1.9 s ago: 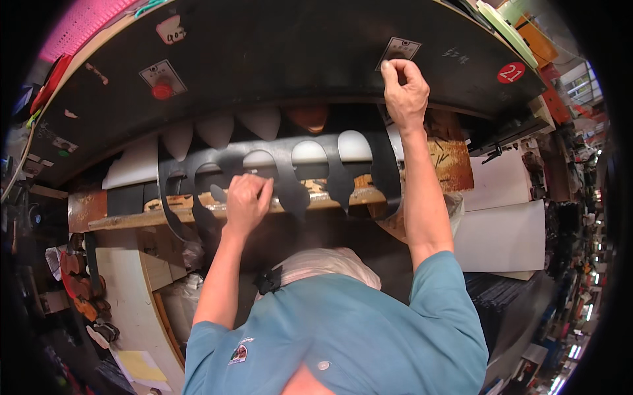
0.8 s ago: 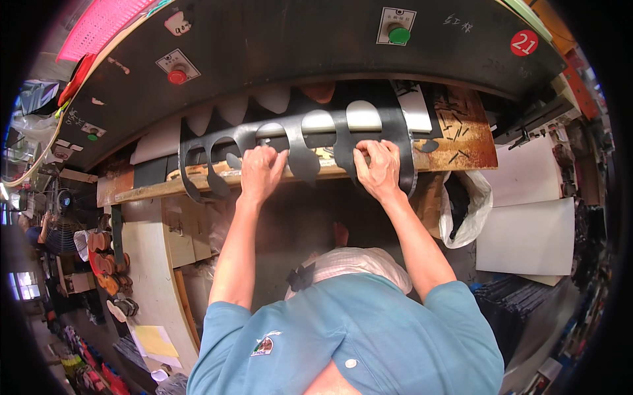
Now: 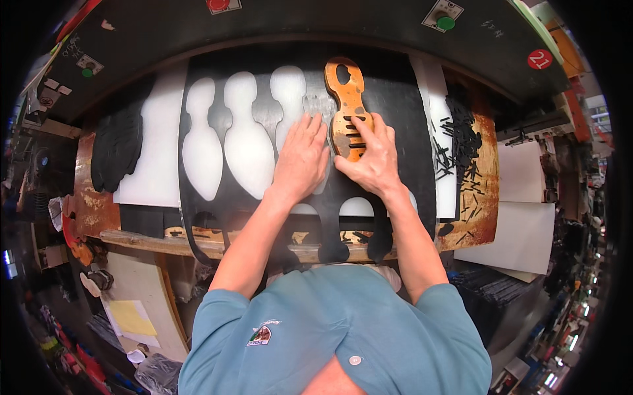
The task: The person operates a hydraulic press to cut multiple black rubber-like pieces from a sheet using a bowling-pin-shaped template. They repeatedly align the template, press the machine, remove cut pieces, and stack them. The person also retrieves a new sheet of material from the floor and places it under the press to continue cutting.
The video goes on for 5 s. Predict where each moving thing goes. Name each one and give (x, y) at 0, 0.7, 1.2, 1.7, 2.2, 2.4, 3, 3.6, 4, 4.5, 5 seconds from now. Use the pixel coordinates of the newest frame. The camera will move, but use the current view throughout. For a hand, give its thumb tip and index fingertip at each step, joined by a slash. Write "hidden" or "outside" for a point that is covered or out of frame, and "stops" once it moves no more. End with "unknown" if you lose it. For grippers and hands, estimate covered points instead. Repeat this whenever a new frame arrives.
orange sole-shaped cutting die: (346, 109) (383, 119) (389, 113) (389, 118) (517, 150) (474, 148) (437, 127) (415, 116) (396, 109) (421, 130) (402, 102)
black rubber sheet with cutouts: (318, 111) (318, 111) (318, 111) (337, 134) (338, 136) (332, 141) (326, 141) stops
black slotted rubber sole piece: hidden (354, 145) (161, 124) hidden hidden hidden hidden hidden hidden hidden hidden
left hand: (323, 144)/(323, 122) (332, 158)/(332, 153) (145, 149)/(144, 149) (272, 153)/(255, 128) (254, 151)/(244, 128) (253, 150)/(245, 128) (254, 149)/(247, 128) (256, 149)/(249, 128) (259, 151)/(252, 130) (264, 152)/(255, 130) (264, 152)/(257, 131)
right hand: (342, 157)/(354, 118) (396, 143)/(387, 114) (407, 139)/(395, 113) (402, 150)/(392, 115) (533, 201)/(514, 142) (498, 163)/(479, 140) (418, 166)/(448, 138) (404, 166)/(423, 130) (388, 156)/(402, 124) (462, 155)/(432, 124) (394, 152)/(410, 120)

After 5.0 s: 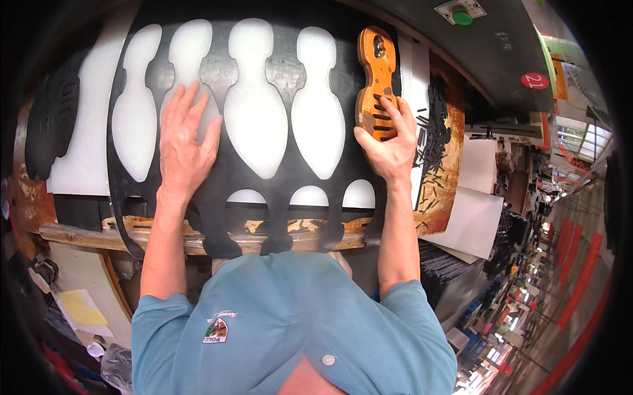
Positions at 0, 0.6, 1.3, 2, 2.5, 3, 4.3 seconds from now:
orange sole-shaped cutting die: (379, 82) (371, 87) (377, 147) hidden hidden (371, 114) (392, 108)
black rubber sheet with cutouts: (288, 109) (288, 109) (270, 144) (267, 164) (265, 150) (237, 151) (241, 110)
sliding press table with white cutting board: (262, 123) (260, 127) (254, 150) (258, 155) (234, 149) (223, 150) (220, 135)
left hand: (212, 121)/(206, 95) (217, 178)/(223, 168) (260, 207)/(259, 210) (264, 192)/(255, 195) (268, 195)/(260, 194) (278, 218)/(274, 219) (361, 131)/(359, 128)
right hand: (358, 133)/(381, 101) (349, 124)/(370, 94) (422, 143)/(432, 138) (346, 204)/(348, 205) (348, 203)/(348, 204) (381, 157)/(396, 139) (392, 130)/(382, 115)

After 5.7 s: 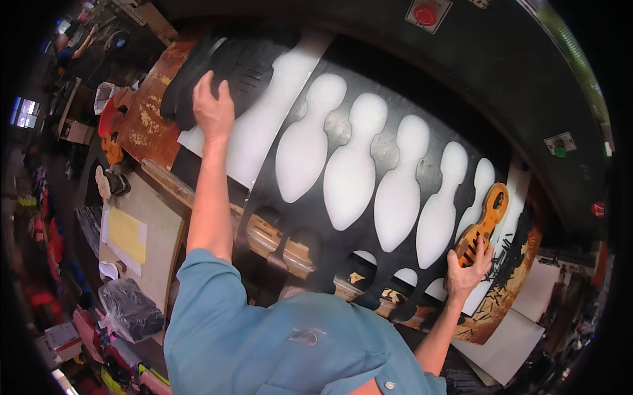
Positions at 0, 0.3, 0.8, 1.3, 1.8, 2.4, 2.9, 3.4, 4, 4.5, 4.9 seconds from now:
orange sole-shaped cutting die: (483, 223) (484, 222) (493, 231) (464, 256) (416, 197) (358, 146) (359, 169) (363, 189) stops
black rubber sheet with cutouts: (378, 173) (379, 170) (416, 215) (401, 201) (379, 190) (413, 178) (413, 178) (405, 206) (386, 204) (382, 209) (373, 214)
sliding press table with white cutting board: (341, 178) (341, 178) (341, 178) (341, 178) (341, 178) (341, 178) (341, 178) (367, 199) (355, 208) (349, 211) (338, 209)
left hand: (225, 78)/(213, 70) (385, 111)/(368, 79) (402, 187)/(399, 145) (348, 249)/(360, 225) (325, 163)/(325, 137) (331, 169)/(329, 140) (312, 218)/(321, 217) (334, 247)/(329, 251) (346, 238)/(336, 236) (346, 243)/(338, 240) (343, 256)/(337, 251)
right hand: (453, 255)/(481, 238) (453, 251)/(480, 235) (470, 257)/(495, 231) (432, 289)/(457, 267) (397, 255)/(419, 215) (355, 202)/(358, 165) (363, 234)/(388, 195) (489, 246)/(490, 247) (423, 278)/(424, 281) (427, 276)/(428, 279) (418, 268)/(424, 265)

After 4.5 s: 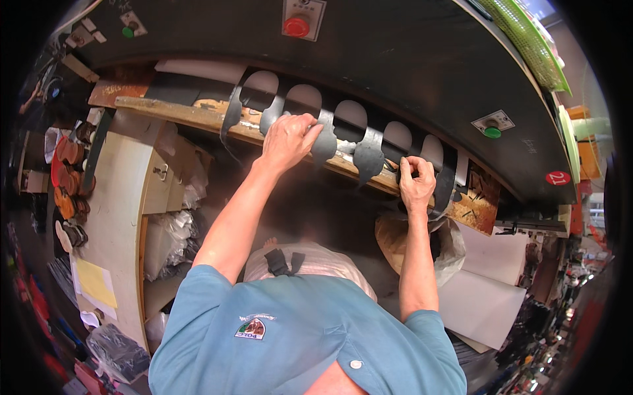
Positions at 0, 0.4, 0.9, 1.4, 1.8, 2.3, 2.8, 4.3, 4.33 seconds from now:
orange sole-shaped cutting die: (326, 65) (326, 65) (319, 44) (346, 46) (354, 49) (358, 46) (367, 67) hidden hidden
black rubber sheet with cutouts: (341, 123) (335, 111) (370, 69) (370, 69) (370, 69) (370, 69) (370, 69) (370, 135) (370, 135)
sliding press table with white cutting board: (312, 128) (303, 114) (307, 78) (307, 78) (307, 78) (307, 78) (307, 78) (336, 142) (336, 142)
black slotted rubber sole piece: hidden hidden hidden (343, 61) (292, 57) (220, 25) (215, 27) stops
left hand: (318, 128)/(310, 126) (318, 140)/(311, 134) (297, 73)/(299, 55) (365, 104)/(346, 70) (260, 60)/(262, 56) (210, 33)/(195, 24) (288, 69)/(281, 48) (350, 151)/(351, 147) (352, 151)/(352, 147)
right hand: (404, 161)/(406, 162) (393, 136)/(397, 133) (323, 89)/(325, 58) (361, 75)/(358, 66) (370, 72)/(360, 65) (375, 77)/(366, 66) (373, 121)/(375, 85) (404, 168)/(408, 171) (405, 167)/(408, 170)

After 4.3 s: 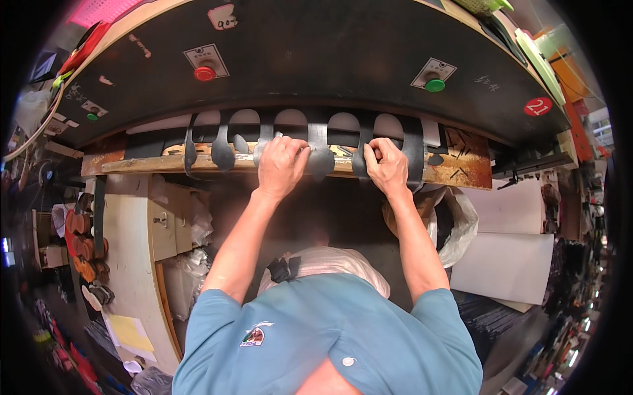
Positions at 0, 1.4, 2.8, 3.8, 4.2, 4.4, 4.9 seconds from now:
orange sole-shaped cutting die: hidden (288, 77) (316, 70) (334, 85) (334, 85) (346, 87) (346, 87)
black rubber sheet with cutouts: (318, 128) (275, 89) (275, 89) (291, 105) (290, 122) (291, 127) (342, 142)
sliding press table with white cutting board: (293, 146) (271, 124) (271, 124) (271, 124) (287, 142) (285, 147) (315, 153)
black slotted rubber sole piece: hidden hidden (175, 79) (160, 98) stops
left hand: (306, 149)/(304, 145) (271, 97)/(263, 79) (177, 86)/(168, 78) (244, 91)/(241, 77) (286, 165)/(284, 164) (287, 164)/(282, 165) (309, 142)/(299, 149)
right hand: (367, 148)/(372, 150) (310, 117)/(303, 85) (335, 109)/(335, 83) (352, 127)/(353, 96) (351, 104)/(357, 87) (399, 81)/(398, 88) (422, 130)/(423, 139)

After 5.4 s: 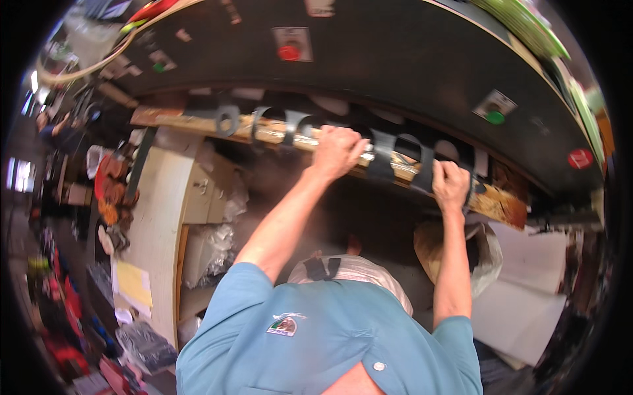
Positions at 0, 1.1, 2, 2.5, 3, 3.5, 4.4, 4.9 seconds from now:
orange sole-shaped cutting die: (404, 93) (404, 93) (404, 78) (446, 82) (476, 79) (462, 88) (462, 84) (443, 94)
black rubber sheet with cutouts: (371, 140) (359, 123) (406, 74) stops
sliding press table with white cutting board: (336, 138) (322, 142) (355, 132) stops
black slotted rubber sole piece: (228, 117) (234, 54) (249, 46) stops
black slotted rubber sole piece: hidden hidden hidden (435, 91) (371, 54) (328, 59) stops
left hand: (365, 143)/(356, 146) (235, 59)/(228, 48) (360, 90)/(361, 73) (440, 137)/(424, 103) (337, 64)/(337, 76) (306, 70)/(306, 78) (305, 70)/(307, 75) (307, 66)/(308, 73)
right hand: (437, 163)/(437, 169) (440, 185)/(441, 190) (423, 116)/(417, 91) (449, 92)/(438, 90) (505, 96)/(476, 86) (490, 105)/(463, 85) (484, 90)/(461, 83) (444, 110)/(449, 104)

